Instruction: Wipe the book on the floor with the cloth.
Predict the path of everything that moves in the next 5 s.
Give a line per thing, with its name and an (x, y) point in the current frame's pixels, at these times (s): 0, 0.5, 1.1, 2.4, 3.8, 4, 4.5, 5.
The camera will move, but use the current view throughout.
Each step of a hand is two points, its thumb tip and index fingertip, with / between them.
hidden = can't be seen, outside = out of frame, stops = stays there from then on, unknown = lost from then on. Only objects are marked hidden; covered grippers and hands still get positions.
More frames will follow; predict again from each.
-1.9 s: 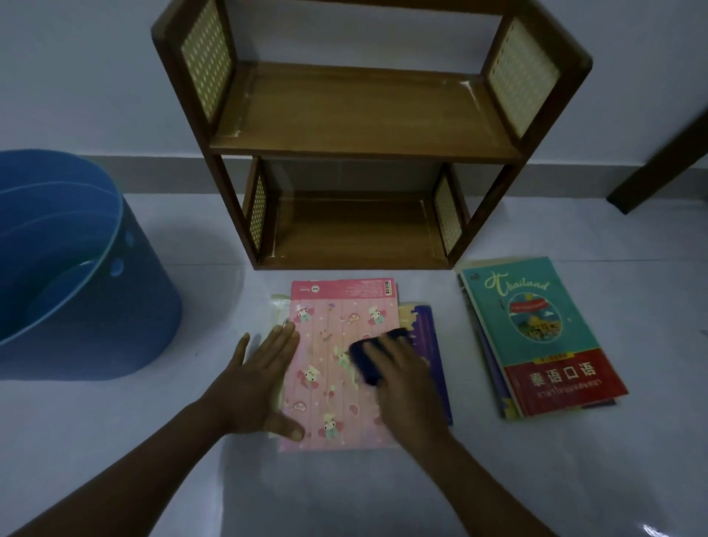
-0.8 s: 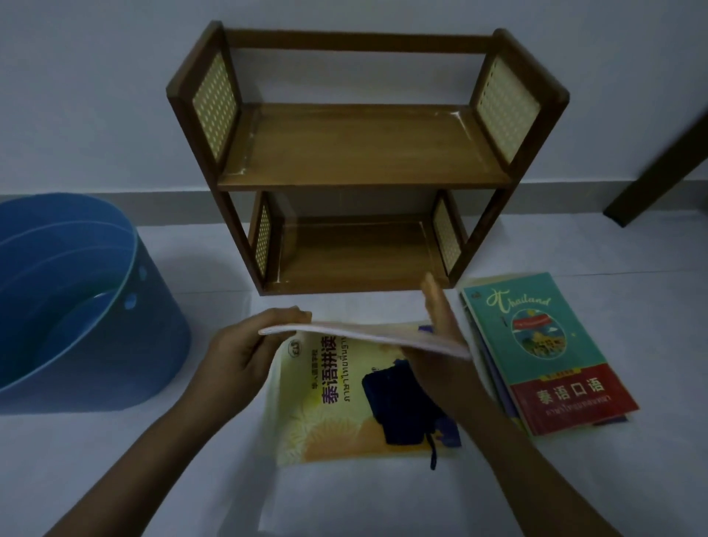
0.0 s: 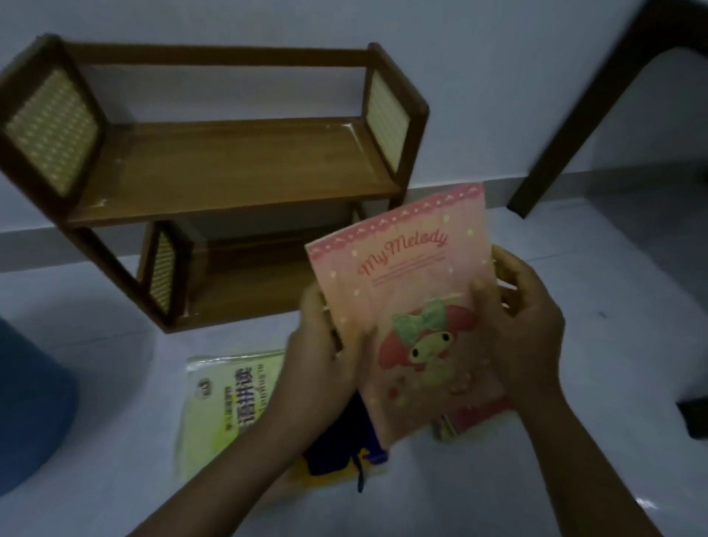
dark blue cloth: (345, 441) (345, 441) (312, 423) (264, 455) (334, 377) (278, 451) (240, 379) (280, 458)
pink My Melody notebook: (412, 316) (460, 352) (446, 363) stops
yellow Thai textbook: (260, 415) (260, 415) (260, 415) (260, 415) (287, 407) stops
left hand: (368, 314)/(345, 277) (419, 338)/(395, 293) (249, 468)/(213, 371) (216, 508)/(193, 391) (250, 405)/(236, 403) (246, 482)/(232, 383) (244, 490)/(230, 384) (241, 493)/(229, 382)
right hand: (486, 271)/(491, 246) (478, 330)/(484, 312) (299, 435)/(319, 379) (269, 473)/(250, 422) (331, 386)/(340, 351) (277, 487)/(271, 439) (249, 398)/(241, 354) (301, 474)/(276, 434)

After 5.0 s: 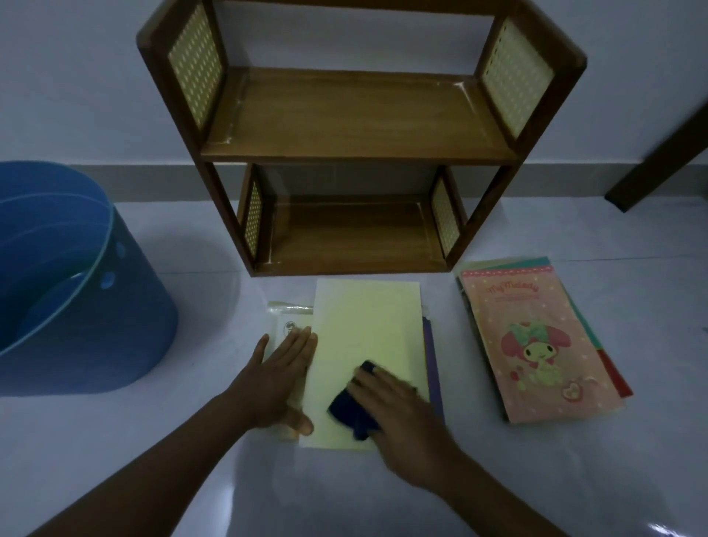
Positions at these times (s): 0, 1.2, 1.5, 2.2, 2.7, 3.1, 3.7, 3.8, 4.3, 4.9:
dark blue cloth: (354, 405) (477, 373) (477, 373) (477, 373) (477, 373) (438, 343) (323, 326) (289, 366) (416, 370) (470, 369)
yellow Thai textbook: (365, 360) (390, 281) (370, 306) (548, 323) (540, 332) stops
yellow textbook in clear plastic sleeve: (288, 323) (288, 323) (288, 323) (288, 323) (288, 323) (288, 323) (288, 323) (288, 323) (288, 323) (355, 336)
left hand: (320, 428)/(311, 329) (300, 288)/(305, 281) (305, 333)/(309, 324) (508, 323)/(487, 313) (454, 323)/(417, 277) (316, 418)/(273, 337) (309, 427)/(276, 343) (308, 428)/(284, 354) (310, 427)/(273, 339) (346, 358)/(349, 345)
right hand: (370, 424)/(352, 383) (471, 269)/(479, 207) (409, 334)/(415, 312) (602, 307)/(612, 282) (475, 355)/(485, 304) (440, 365)/(442, 320) (304, 354)/(299, 307) (282, 403)/(259, 349) (419, 387)/(417, 346) (462, 367)/(482, 342)

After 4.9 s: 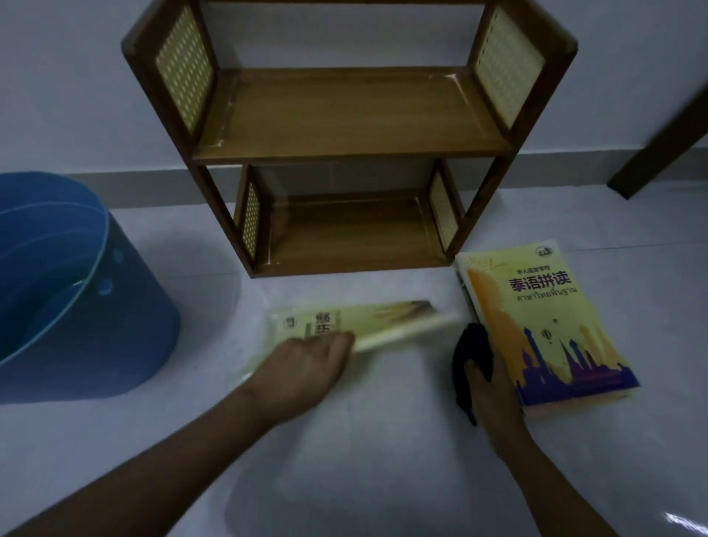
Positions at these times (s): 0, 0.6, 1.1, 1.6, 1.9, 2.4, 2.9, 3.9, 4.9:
dark blue cloth: (471, 363) (461, 364) (434, 357) (304, 440) (327, 342) (292, 324) (358, 365) hidden (472, 352)
yellow textbook in clear plastic sleeve: (352, 334) (347, 352) (334, 366) (334, 366) (334, 366) (334, 366) (334, 366) (351, 353) (330, 321)
left hand: (345, 356)/(348, 343) (307, 361)/(282, 378) (303, 397)/(278, 323) (300, 399)/(277, 325) (302, 396)/(276, 317) (303, 401)/(268, 312) (301, 404)/(269, 312) (283, 419)/(268, 341) (285, 327)/(267, 306)
right hand: (463, 361)/(483, 336) (397, 352)/(401, 336) (426, 366)/(434, 339) (300, 456)/(286, 452) (325, 378)/(314, 340) (306, 346)/(289, 309) (380, 387)/(357, 354) (387, 334)/(385, 328) (385, 355)/(383, 314)

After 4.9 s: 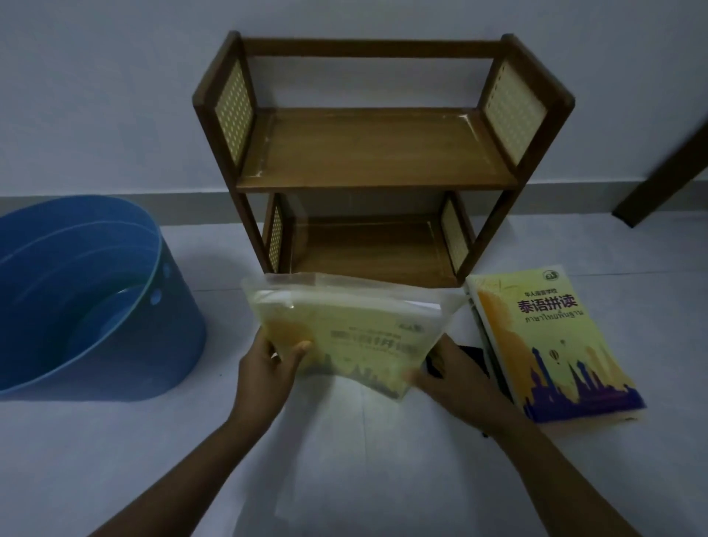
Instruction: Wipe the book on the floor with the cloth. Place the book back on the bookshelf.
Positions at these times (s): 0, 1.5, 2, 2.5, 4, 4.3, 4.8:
yellow Thai textbook: (551, 343) (553, 346) (628, 338) (395, 351) (375, 365) (386, 356) (336, 354)
yellow textbook in clear plastic sleeve: (352, 334) (353, 363) (353, 363) (353, 363) (386, 307) (402, 297) (330, 319)
left hand: (312, 339)/(295, 319) (515, 336)/(481, 323) (591, 330)/(590, 296) (349, 327)/(341, 314) (367, 359)/(360, 238) (378, 330)/(375, 293) (280, 385)/(273, 353)
right hand: (402, 368)/(400, 330) (585, 326)/(610, 314) (649, 334)/(646, 334) (441, 328)/(434, 306) (407, 380)/(406, 355) (414, 399)/(441, 367) (412, 354)/(411, 335)

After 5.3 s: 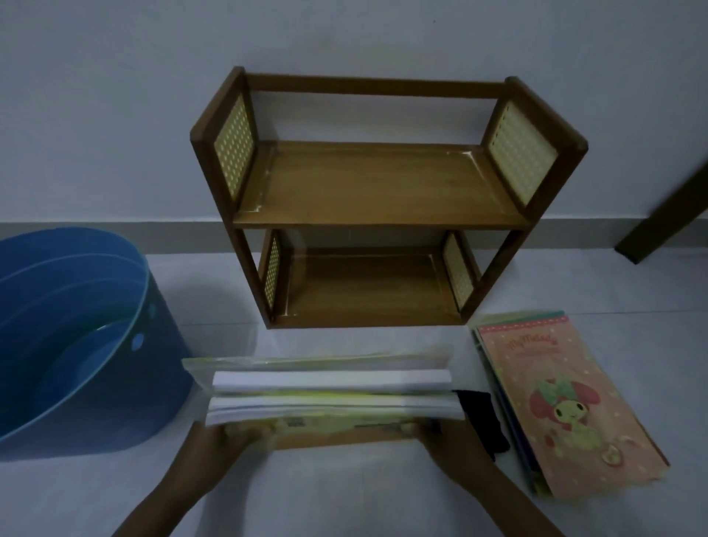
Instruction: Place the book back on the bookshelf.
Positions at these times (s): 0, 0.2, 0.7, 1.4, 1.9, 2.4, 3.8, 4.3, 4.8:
pink My Melody notebook: (566, 404) (566, 404) (566, 404) (566, 404) (552, 412) (576, 423) (361, 400) (369, 399) (350, 376)
yellow Thai textbook: (335, 421) (364, 381) (368, 288) (370, 279) stops
yellow textbook in clear plastic sleeve: (330, 378) (353, 303) (362, 337) (368, 322) stops
book stack with teal and red cover: (511, 421) (511, 421) (511, 421) (511, 421) (519, 444) (531, 446) (365, 368) (402, 349) (348, 314)
left hand: (271, 431)/(269, 403) (303, 388)/(287, 376) (319, 294)/(309, 307) (314, 326)/(307, 299) (529, 374)/(503, 372) (560, 396)/(532, 378) (324, 416)/(313, 372) (375, 367)/(372, 325) (291, 391)/(267, 370)
right hand: (413, 425)/(410, 397) (431, 413)/(429, 379) (419, 290)/(417, 293) (428, 316)/(435, 285) (584, 379)/(607, 374) (620, 402)/(609, 391) (400, 410)/(399, 392) (395, 405)/(402, 369) (413, 389)/(411, 364)

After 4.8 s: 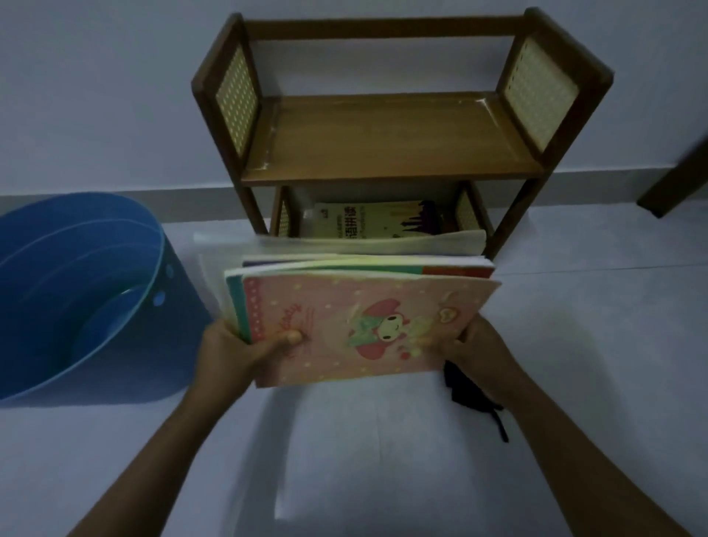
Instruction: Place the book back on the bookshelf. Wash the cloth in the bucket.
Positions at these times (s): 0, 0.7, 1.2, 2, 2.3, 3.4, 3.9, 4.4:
dark blue cloth: (469, 390) (469, 390) (469, 390) (469, 390) (469, 390) (478, 374) (490, 359) (274, 266)
pink My Melody notebook: (363, 329) (360, 368) (367, 334) (390, 101) (392, 110) (395, 104) stops
book stack with teal and red cover: (360, 269) (358, 337) (363, 259) (386, 177) (389, 177) (398, 162) stops
left hand: (307, 341)/(283, 322) (299, 367)/(293, 347) (307, 337)/(282, 337) (313, 97)/(307, 123) (319, 114)/(298, 119) (334, 178)/(310, 132) (360, 249)/(348, 209) (314, 215)/(313, 194)
right hand: (424, 341)/(423, 318) (422, 371)/(431, 364) (426, 350)/(433, 327) (479, 119)/(477, 103) (473, 111)/(476, 101) (488, 356)/(505, 371) (479, 328)/(503, 332) (255, 114)/(281, 56)

